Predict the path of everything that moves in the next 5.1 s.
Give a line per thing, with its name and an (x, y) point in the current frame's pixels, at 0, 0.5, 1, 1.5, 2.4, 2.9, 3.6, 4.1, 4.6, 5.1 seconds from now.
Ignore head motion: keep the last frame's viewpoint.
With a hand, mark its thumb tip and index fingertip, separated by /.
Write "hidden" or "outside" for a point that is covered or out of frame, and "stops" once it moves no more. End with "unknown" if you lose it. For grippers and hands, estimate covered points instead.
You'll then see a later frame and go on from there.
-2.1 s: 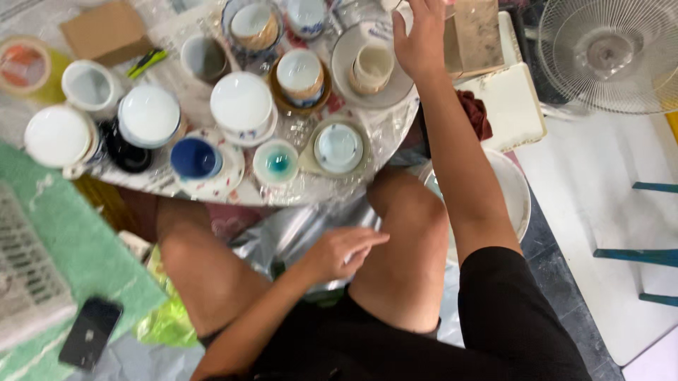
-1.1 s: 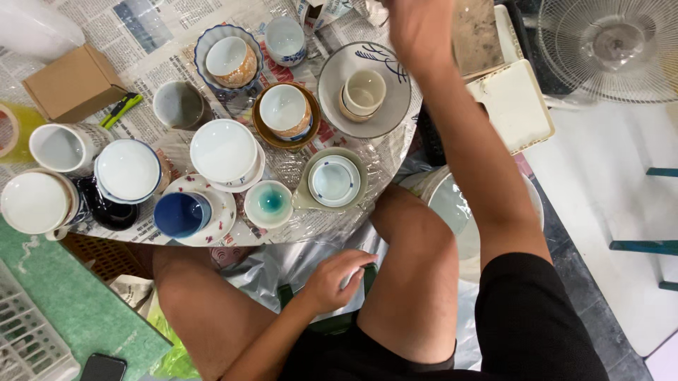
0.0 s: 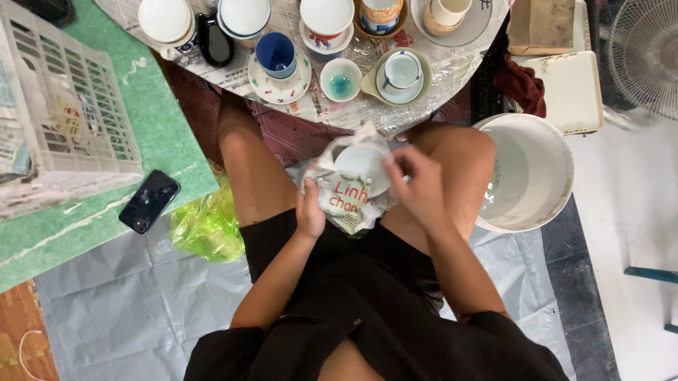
white ceramic bowl with patterned outside: (360, 167) (435, 7) (407, 3) outside hidden hidden hidden hidden hidden hidden
newspaper sheet with red 'Linh chọn' headline: (345, 195) (363, 211) (373, 204) (359, 195) (310, 141) (283, 134) (302, 173) (310, 155) (287, 149) (316, 167)
left hand: (307, 179)/(324, 161) (330, 181)/(344, 179) (341, 179)/(352, 185) (323, 175)/(333, 174) (311, 184)/(261, 146) (210, 160)/(208, 154) (270, 157)/(279, 157) (289, 167)/(289, 164) (242, 155)/(245, 153) (272, 171)/(270, 163)
right hand: (387, 159)/(390, 160) outside unknown

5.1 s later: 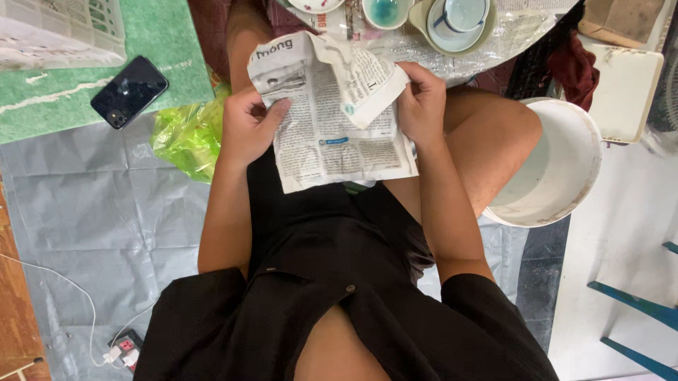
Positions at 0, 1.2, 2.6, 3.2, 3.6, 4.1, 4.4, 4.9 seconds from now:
newspaper sheet with red 'Linh chọn' headline: (337, 111) (313, 124) (342, 143) (346, 114) (345, 94) (350, 131) (341, 121) (331, 122)
left hand: (288, 102)/(287, 93) (250, 114)/(259, 115) (334, 107)/(323, 103) (323, 99)/(319, 95) (315, 97)/(315, 89) (310, 112)/(317, 105) (299, 115)/(313, 119) (310, 128)/(312, 91)
right hand: (393, 77)/(386, 68) (371, 99)/(396, 89) (383, 86)/(382, 84) (374, 103)/(380, 78) (367, 97)/(372, 70) (366, 111)/(377, 106) (384, 93)/(385, 96) (351, 109)/(353, 92)

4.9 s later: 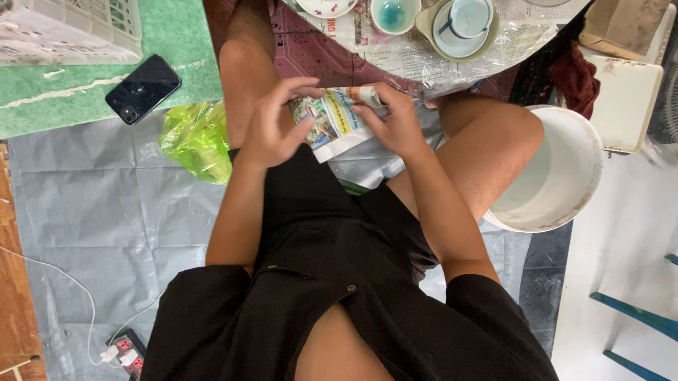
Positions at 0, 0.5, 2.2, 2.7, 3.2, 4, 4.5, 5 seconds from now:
newspaper sheet with red 'Linh chọn' headline: (335, 121) (348, 122) outside hidden hidden hidden hidden hidden
left hand: (315, 126)/(318, 90) (320, 118)/(321, 101) outside unknown
right hand: (354, 109)/(357, 93) (368, 98)/(361, 91) (244, 125)/(230, 114) (252, 164)/(240, 149) (262, 151)/(248, 135) outside outside outside

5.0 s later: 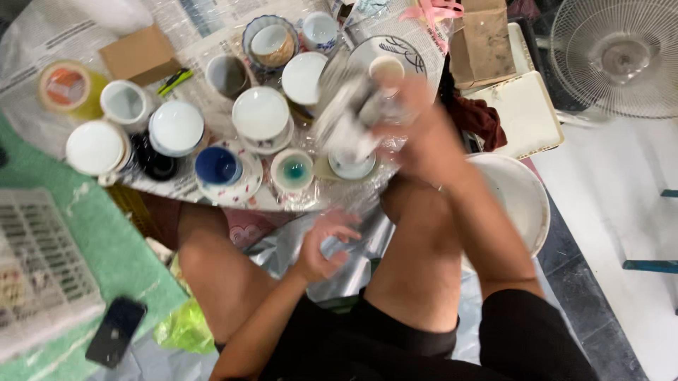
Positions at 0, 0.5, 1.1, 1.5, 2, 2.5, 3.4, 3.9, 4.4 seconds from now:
small white cup with blue pattern: hidden hidden hidden (273, 240) (281, 251) (285, 289) hidden hidden hidden
newspaper sheet with blue print: (355, 114) (280, 245) (287, 257) (259, 242) (271, 253) (255, 232) (293, 244) (303, 252) (281, 250)
left hand: (349, 253)/(356, 234) (270, 260)/(280, 225) (280, 265)/(281, 233) (229, 253)/(262, 223) (242, 250)/(276, 223) (234, 253)/(265, 224) (263, 246)/(285, 224) (274, 251)/(296, 233) (256, 246)/(273, 227)
right hand: (376, 154)/(372, 129) (299, 265)/(281, 252) (301, 266)/(302, 262) (298, 298)/(292, 296) (290, 279)/(289, 271) (302, 317)/(303, 299) unknown

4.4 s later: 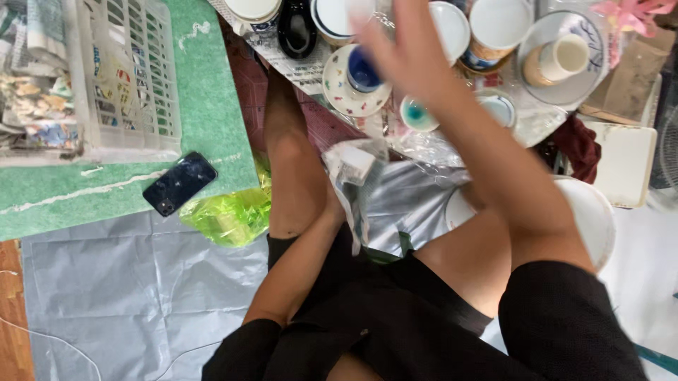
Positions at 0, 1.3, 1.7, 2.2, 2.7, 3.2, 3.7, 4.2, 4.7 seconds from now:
newspaper sheet with blue print: (355, 178) (413, 181) (407, 153) (414, 163) (432, 160) (427, 174) (434, 168) (433, 167) (426, 188)
left hand: (337, 163)/(356, 154) (406, 130)/(405, 125) (407, 130)/(408, 111) (411, 135)/(411, 121) (392, 141)/(394, 128) (391, 143)/(388, 129) (383, 142)/(391, 145) (365, 144)/(387, 146) (432, 161)/(425, 153)

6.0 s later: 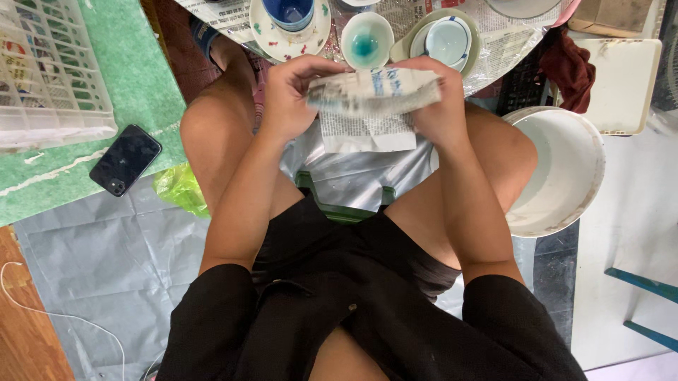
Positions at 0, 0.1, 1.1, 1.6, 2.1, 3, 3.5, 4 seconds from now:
newspaper sheet with blue print: (369, 106) (365, 106) (365, 121) (367, 86) (362, 92) (50, 94) hidden hidden
left hand: (344, 89)/(343, 70) (343, 93)/(341, 75) (357, 97)/(351, 89) (349, 85)/(347, 79) (338, 92)/(344, 95) (29, 127)/(14, 117) unknown
right hand: (397, 88)/(391, 73) (394, 90)/(390, 72) (382, 88)/(382, 77) (370, 96)/(403, 42) (396, 72)/(390, 60) (289, 149)/(276, 145) (256, 205)/(237, 192) (260, 203)/(242, 187)

